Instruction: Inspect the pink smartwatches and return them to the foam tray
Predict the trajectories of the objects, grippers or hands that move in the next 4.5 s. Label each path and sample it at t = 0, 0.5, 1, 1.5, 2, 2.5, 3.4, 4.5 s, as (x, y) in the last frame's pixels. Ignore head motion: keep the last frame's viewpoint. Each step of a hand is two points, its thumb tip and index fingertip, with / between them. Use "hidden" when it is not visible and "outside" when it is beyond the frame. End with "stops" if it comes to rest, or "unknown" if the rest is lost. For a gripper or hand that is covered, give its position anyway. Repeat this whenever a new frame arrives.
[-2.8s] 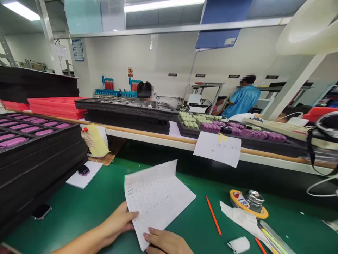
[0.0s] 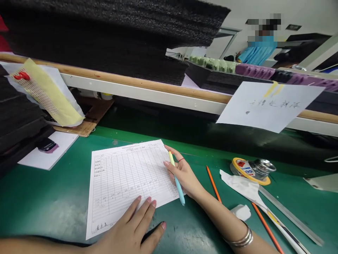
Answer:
blue and yellow gradient pen: (176, 179) (180, 185) (186, 192) (183, 169) (187, 174) (189, 173) (190, 172) (197, 171)
left hand: (155, 248)/(167, 220) (155, 240)/(167, 221) unknown
right hand: (163, 159)/(163, 147) (159, 166)/(154, 154) (159, 177)/(156, 172) (183, 154)/(163, 161) (160, 169)/(173, 179) (162, 168)/(174, 178) (162, 169)/(175, 177) (169, 164)/(180, 174)

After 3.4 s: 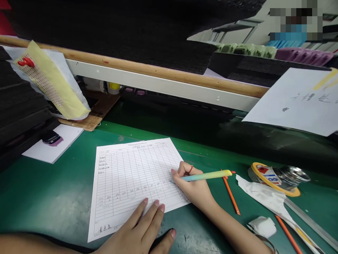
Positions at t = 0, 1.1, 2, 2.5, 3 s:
blue and yellow gradient pen: (205, 176) (214, 175) (208, 174) stops
left hand: (163, 248)/(175, 229) (164, 249)/(175, 228) outside/(176, 228) outside/(176, 229) outside/(176, 228)
right hand: (172, 170)/(185, 180) (180, 165)/(192, 177) (177, 168)/(191, 179) stops

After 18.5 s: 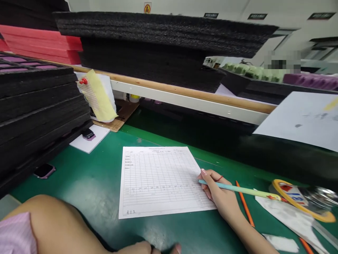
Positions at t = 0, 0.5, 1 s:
blue and yellow gradient pen: (239, 189) (239, 194) (251, 192)
right hand: (201, 169)/(198, 180) (199, 168)/(197, 177) (214, 164)/(211, 179)

